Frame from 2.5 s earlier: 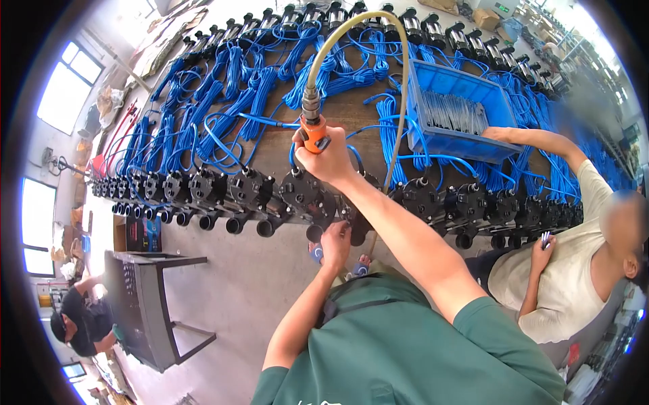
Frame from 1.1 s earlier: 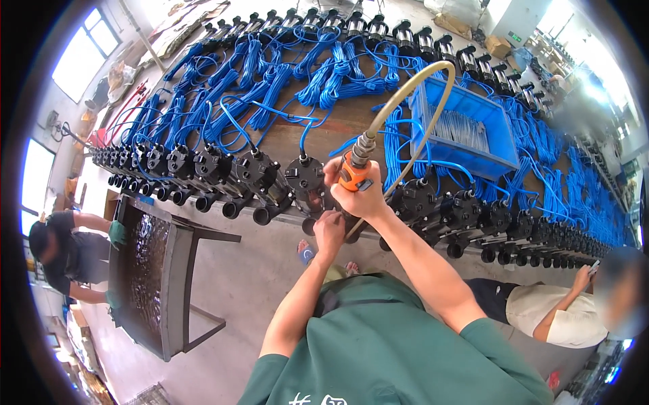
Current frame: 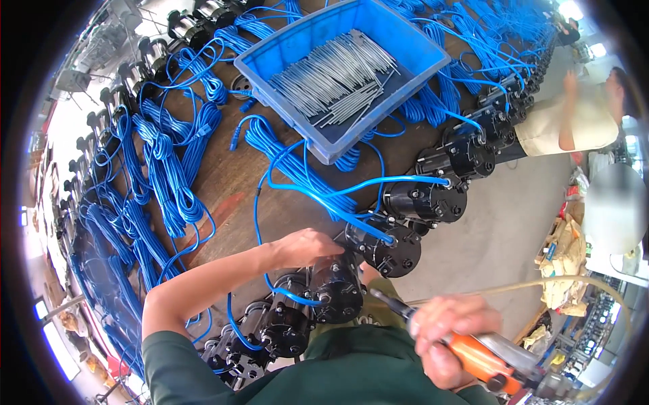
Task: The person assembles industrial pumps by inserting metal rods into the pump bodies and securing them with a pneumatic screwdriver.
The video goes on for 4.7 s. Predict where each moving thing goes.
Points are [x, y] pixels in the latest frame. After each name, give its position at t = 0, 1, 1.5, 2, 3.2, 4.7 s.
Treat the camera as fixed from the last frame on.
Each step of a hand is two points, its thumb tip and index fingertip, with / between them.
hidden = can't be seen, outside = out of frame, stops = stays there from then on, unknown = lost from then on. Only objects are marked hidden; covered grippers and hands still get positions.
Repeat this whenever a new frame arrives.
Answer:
orange pneumatic screwdriver with air hose: [477, 356] [389, 337] [326, 344] [325, 336] [517, 367] [401, 309]
left hand: [323, 260]/[340, 253] [314, 274]/[312, 268] [318, 268]/[313, 263] [308, 271]/[306, 265] [362, 281]/[368, 270] [351, 253]/[350, 249]
right hand: [430, 346]/[459, 323] [353, 315]/[355, 290] [301, 328]/[290, 320] [299, 324]/[278, 316] [481, 360]/[504, 357] [373, 312]/[357, 312]

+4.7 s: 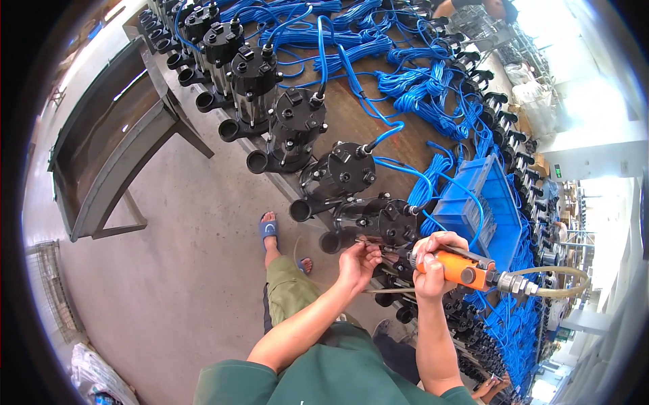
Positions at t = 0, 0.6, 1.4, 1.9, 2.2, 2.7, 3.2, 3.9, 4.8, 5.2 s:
orange pneumatic screwdriver with air hose: [456, 269] [459, 272] [457, 266] [443, 265] [435, 231] [421, 228] [486, 252] [449, 199] [425, 237] [500, 249]
left hand: [362, 241]/[368, 240] [362, 241]/[369, 242] [362, 241]/[371, 240] [358, 241]/[366, 245] [334, 242]/[322, 202] [357, 233]/[335, 202] [362, 243]/[346, 192] [368, 252]/[372, 200] [371, 249]/[370, 200] [363, 250]/[367, 201]
right hand: [428, 253]/[444, 237] [432, 259]/[445, 237] [431, 257]/[444, 233] [409, 250]/[421, 234] [413, 232]/[419, 222] [403, 233]/[409, 220] [459, 235]/[477, 211] [418, 185]/[431, 171] [391, 221]/[403, 206] [482, 230]/[497, 215]

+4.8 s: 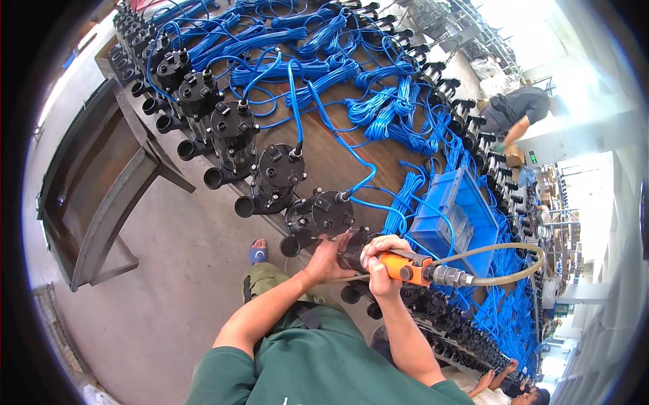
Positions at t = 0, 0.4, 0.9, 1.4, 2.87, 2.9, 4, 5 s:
orange pneumatic screwdriver with air hose: [401, 266] [468, 266] [425, 250] [500, 334] [498, 336] [510, 342] [473, 312] [475, 310]
left hand: [357, 273]/[349, 229] [349, 274]/[347, 230] [350, 272]/[339, 228] [348, 274]/[346, 272] [346, 289]/[342, 283] [350, 294]/[346, 288] [374, 271]/[375, 272] [378, 274]/[380, 275]
right hand: [370, 256]/[379, 244] [450, 252]/[463, 237] [407, 238]/[418, 223] [486, 323]/[500, 306] [476, 324]/[500, 311] [491, 332]/[516, 320] [457, 299]/[472, 300] [460, 298]/[472, 298]

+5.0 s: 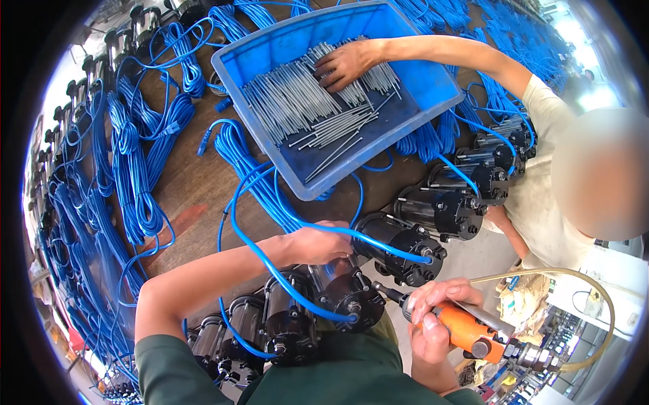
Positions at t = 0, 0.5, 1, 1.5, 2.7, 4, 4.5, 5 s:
orange pneumatic screwdriver with air hose: [464, 328] [435, 329] [430, 314] [383, 399] [498, 355] [411, 308] [369, 327] [355, 337]
left hand: [340, 260]/[342, 255] [329, 254]/[336, 253] [304, 273]/[307, 266] [312, 266]/[311, 263] [353, 257]/[357, 253] [359, 266]/[309, 289] [374, 268]/[313, 270] [370, 263]/[313, 269]
right hand: [429, 315]/[454, 290] [392, 310]/[414, 291] [390, 299]/[399, 273] [340, 375]/[353, 369] [466, 354]/[478, 341] [385, 325]/[374, 323] [330, 327]/[314, 323] [318, 334]/[294, 334]

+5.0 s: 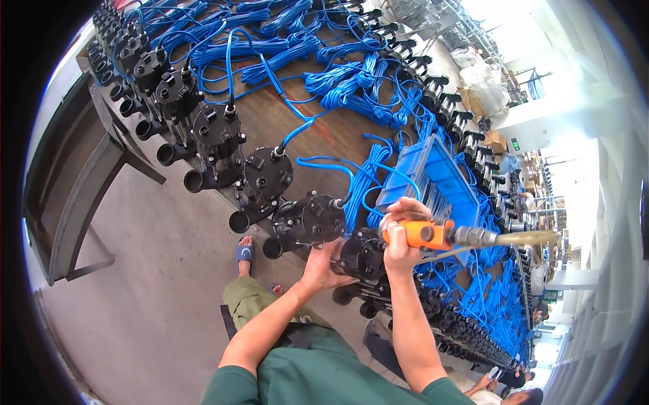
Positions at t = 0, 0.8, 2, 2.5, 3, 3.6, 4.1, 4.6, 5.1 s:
orange pneumatic screwdriver with air hose: [419, 234] [416, 279] [482, 293] [429, 273] [415, 249] [454, 294] [454, 310] [425, 283] [425, 281]
left hand: [352, 278]/[339, 233] [350, 278]/[340, 237] [350, 276]/[343, 240] [331, 270]/[335, 237] [329, 249]/[331, 235] [344, 279]/[345, 270] stops
right hand: [392, 221]/[405, 200] [389, 270]/[401, 243] [464, 283]/[482, 261] [413, 253]/[421, 245] [405, 242]/[411, 233] [437, 293]/[443, 281] [432, 300]/[443, 285] [402, 283]/[410, 264] [403, 282]/[408, 266]

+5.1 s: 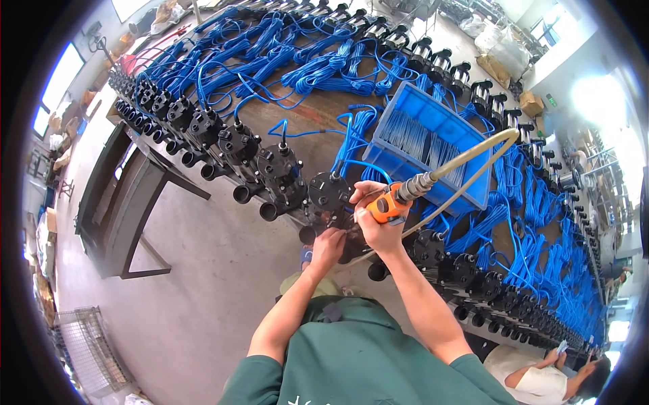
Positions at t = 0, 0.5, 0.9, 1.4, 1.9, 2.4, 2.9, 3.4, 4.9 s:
orange pneumatic screwdriver with air hose: [386, 205] [392, 212] [523, 303] [476, 259] [434, 228] [432, 229] [415, 196] [397, 193] [442, 261]
left hand: [345, 236]/[345, 232] [339, 238]/[340, 231] [397, 154]/[401, 150] [362, 225]/[370, 233] [364, 233]/[368, 236] [348, 216]/[357, 220] [350, 222]/[353, 223] [356, 221]/[355, 221] [373, 250]/[380, 246]
right hand: [359, 207]/[358, 188] [366, 212]/[367, 184] [496, 278]/[530, 269] [451, 245]/[478, 247] [417, 212]/[432, 209] [416, 213]/[431, 207] [393, 190]/[413, 177] [380, 183]/[391, 173] [423, 253]/[432, 227]

